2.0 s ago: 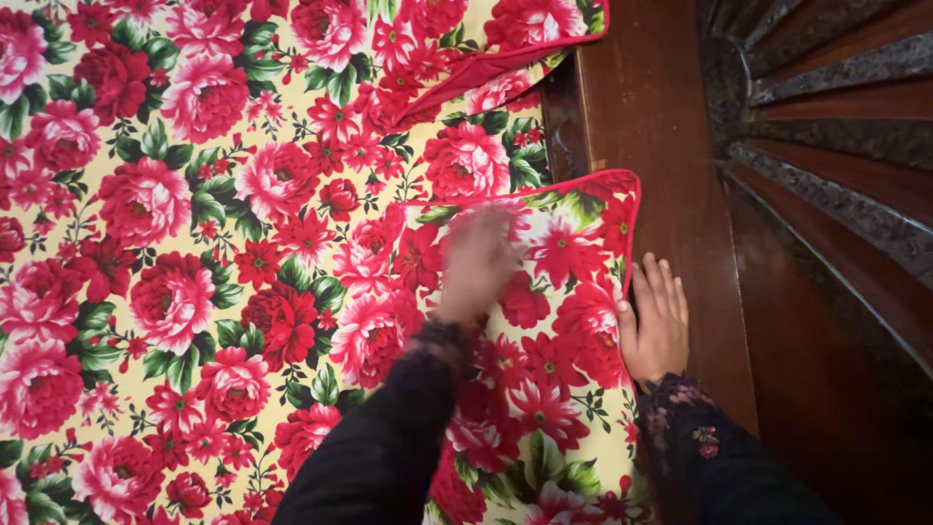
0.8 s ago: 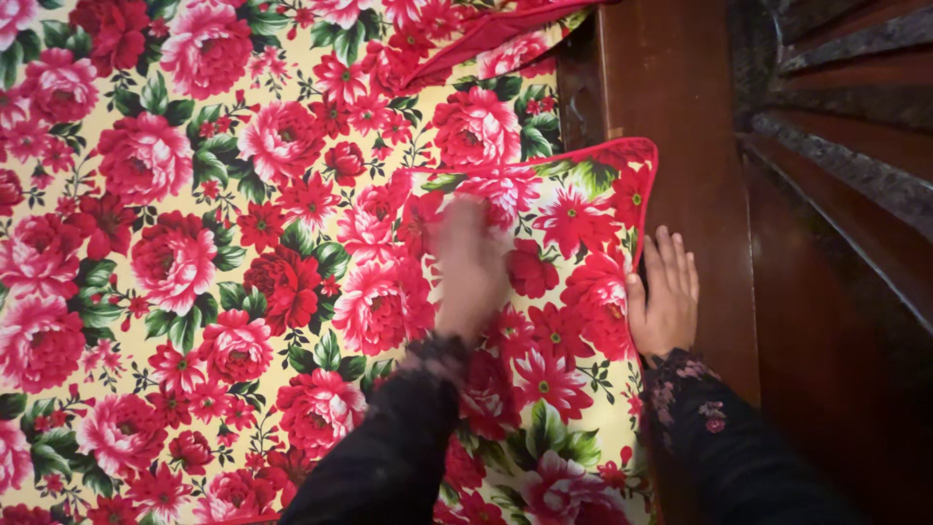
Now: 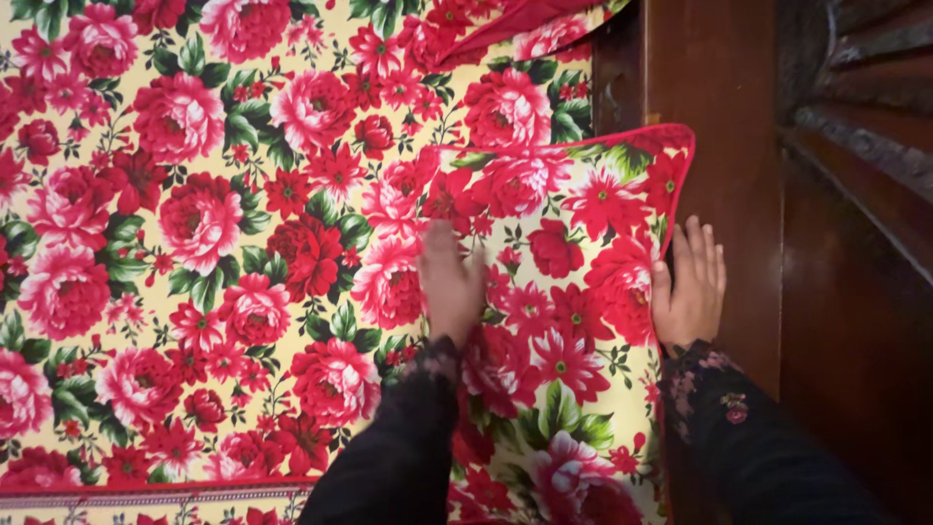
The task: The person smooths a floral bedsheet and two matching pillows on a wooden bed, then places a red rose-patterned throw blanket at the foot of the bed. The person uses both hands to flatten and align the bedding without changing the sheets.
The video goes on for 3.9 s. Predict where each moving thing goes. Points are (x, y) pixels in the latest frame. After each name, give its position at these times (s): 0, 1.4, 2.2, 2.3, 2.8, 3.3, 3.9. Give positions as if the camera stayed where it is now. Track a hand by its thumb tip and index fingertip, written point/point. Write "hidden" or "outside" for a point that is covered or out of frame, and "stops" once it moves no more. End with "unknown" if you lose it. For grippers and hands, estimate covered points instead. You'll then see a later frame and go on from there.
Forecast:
left hand: (490, 251)/(449, 220) (551, 266)/(504, 229) (481, 346)/(435, 328) (452, 361)/(417, 356) (429, 468)/(429, 476) (426, 494)/(425, 484) (416, 493)/(417, 475)
right hand: (659, 265)/(677, 231) (653, 256)/(671, 223) (655, 243)/(676, 210) (655, 237)/(675, 203) (498, 390)/(487, 349) outside/(514, 512) outside

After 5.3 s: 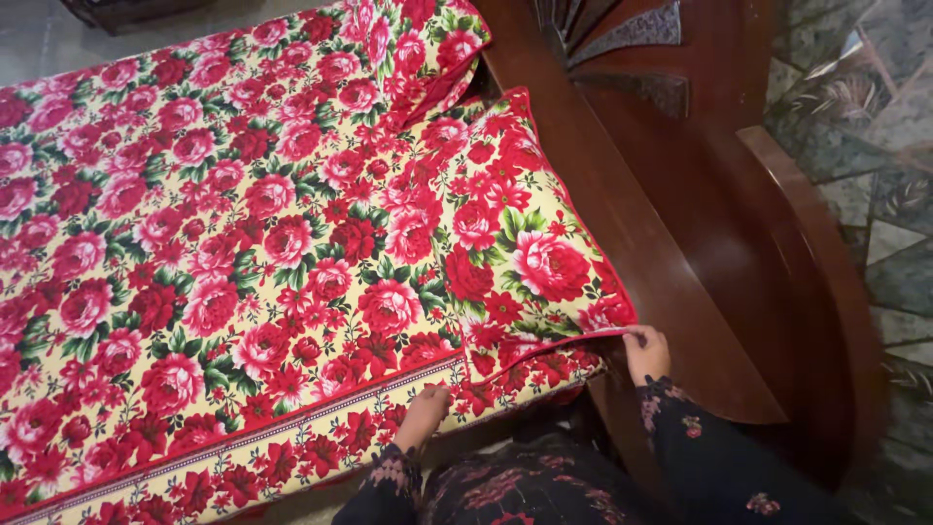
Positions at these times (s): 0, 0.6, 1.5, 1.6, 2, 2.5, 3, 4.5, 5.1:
floral pillow with red piping: (518, 233) (505, 257) (478, 259) (469, 259) (488, 263) (486, 254) stops
left hand: (446, 388)/(449, 401) (457, 401)/(461, 407) (402, 422)/(410, 428) (391, 427)/(399, 435) (368, 440)/(376, 448) (381, 440)/(382, 455) (400, 451)/(391, 450) (345, 447)/(333, 414) (342, 437)/(339, 413)
right hand: (625, 330)/(630, 324) (588, 322)/(600, 303) (567, 330)/(579, 316) (561, 332)/(575, 316) (552, 379)/(563, 358) (525, 444)/(528, 425) (520, 446)/(515, 419) (387, 465)/(371, 440) (370, 443)/(360, 422)

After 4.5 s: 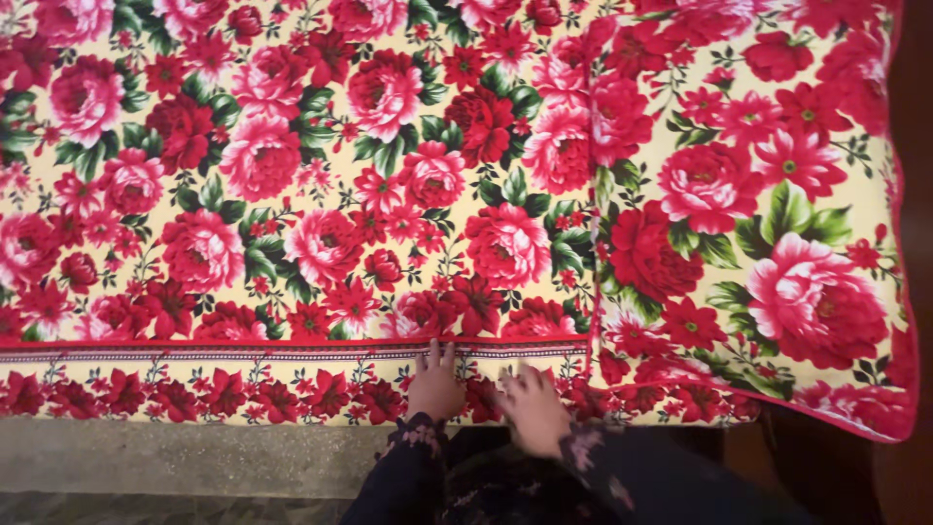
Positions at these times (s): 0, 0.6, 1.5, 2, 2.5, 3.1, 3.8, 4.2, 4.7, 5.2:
left hand: (461, 384)/(449, 341) (459, 371)/(456, 341) (410, 361)/(394, 339) (401, 367)/(393, 342) (390, 377)/(373, 344) (380, 371)/(380, 366) (328, 389)/(331, 388) (210, 382)/(213, 366) (171, 386)/(186, 374) (122, 352)/(139, 342)
right hand: (516, 425)/(498, 389) (498, 394)/(487, 364) (459, 420)/(446, 387) (506, 208)/(513, 182) (513, 242)/(508, 212) (403, 428)/(394, 421) (465, 263)/(461, 265) (323, 311)/(324, 303) (282, 249)/(282, 252) (172, 207)/(178, 208)

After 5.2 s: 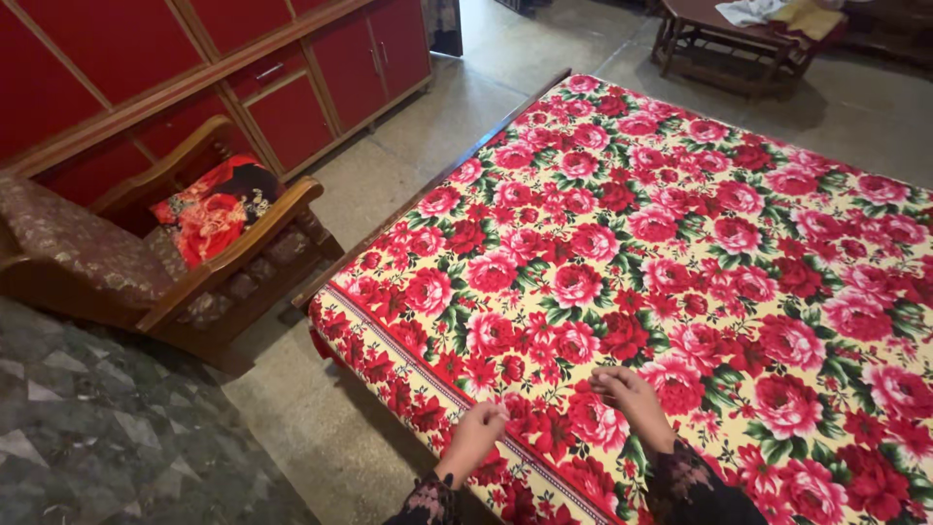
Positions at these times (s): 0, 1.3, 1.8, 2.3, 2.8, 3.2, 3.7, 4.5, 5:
left hand: (502, 419)/(506, 417) (358, 276)/(363, 271) (367, 230)/(372, 228) (329, 187)/(335, 190) (313, 164)/(322, 159) (345, 122)/(354, 124) (386, 129)/(395, 131) (379, 137)/(381, 146) (358, 174)/(362, 182)
right hand: (605, 379)/(595, 374) (418, 238)/(416, 242) (400, 189)/(399, 193) (393, 171)/(395, 175) (356, 152)/(360, 156) (411, 135)/(415, 137) (451, 139)/(454, 141) (351, 175)/(364, 181) (333, 190)/(346, 194)

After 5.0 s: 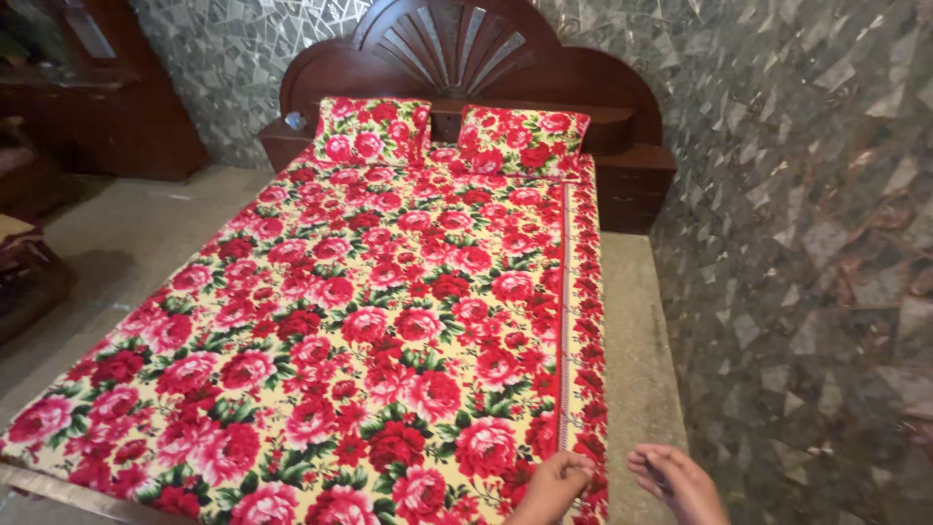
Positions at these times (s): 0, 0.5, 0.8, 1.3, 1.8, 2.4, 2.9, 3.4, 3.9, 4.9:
left hand: (588, 473)/(589, 470) (626, 474)/(629, 467) (642, 492)/(644, 484) (565, 467)/(574, 463) (477, 500)/(491, 496) outside/(500, 501) (441, 514)/(460, 500) (338, 494)/(360, 493) outside outside
right hand: (654, 451)/(637, 445) (681, 446)/(663, 440) (698, 460)/(679, 452) (625, 475)/(612, 464) (531, 518)/(525, 504) (497, 524)/(506, 496) outside/(475, 493) outside outside outside

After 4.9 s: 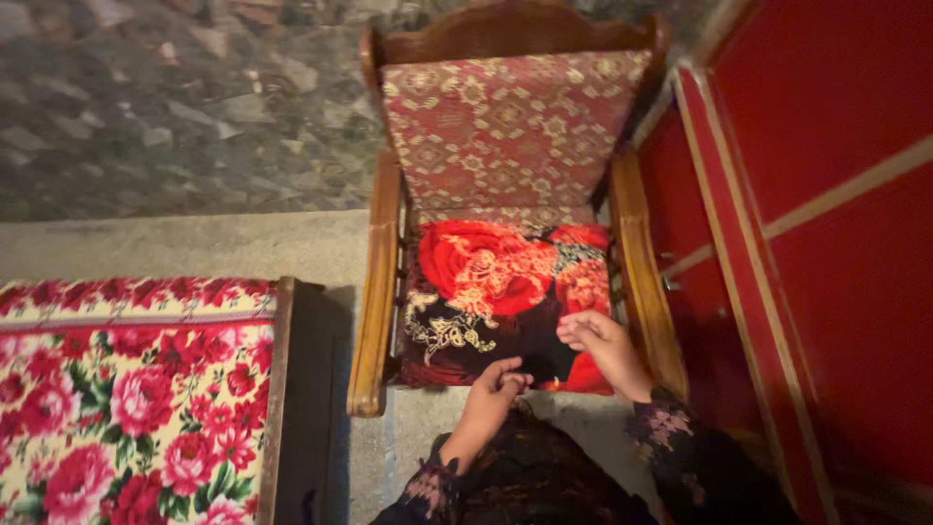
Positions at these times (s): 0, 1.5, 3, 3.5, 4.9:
red rose-patterned throw blanket: (504, 303) (506, 241) (470, 301) (371, 399) outside
left hand: (517, 379)/(518, 361) (553, 323)/(552, 310) (455, 343)/(444, 312) (306, 453)/(277, 407) outside
right hand: (577, 326)/(565, 324) (600, 288)/(601, 296) (492, 246)/(480, 245) (332, 364)/(309, 346) outside

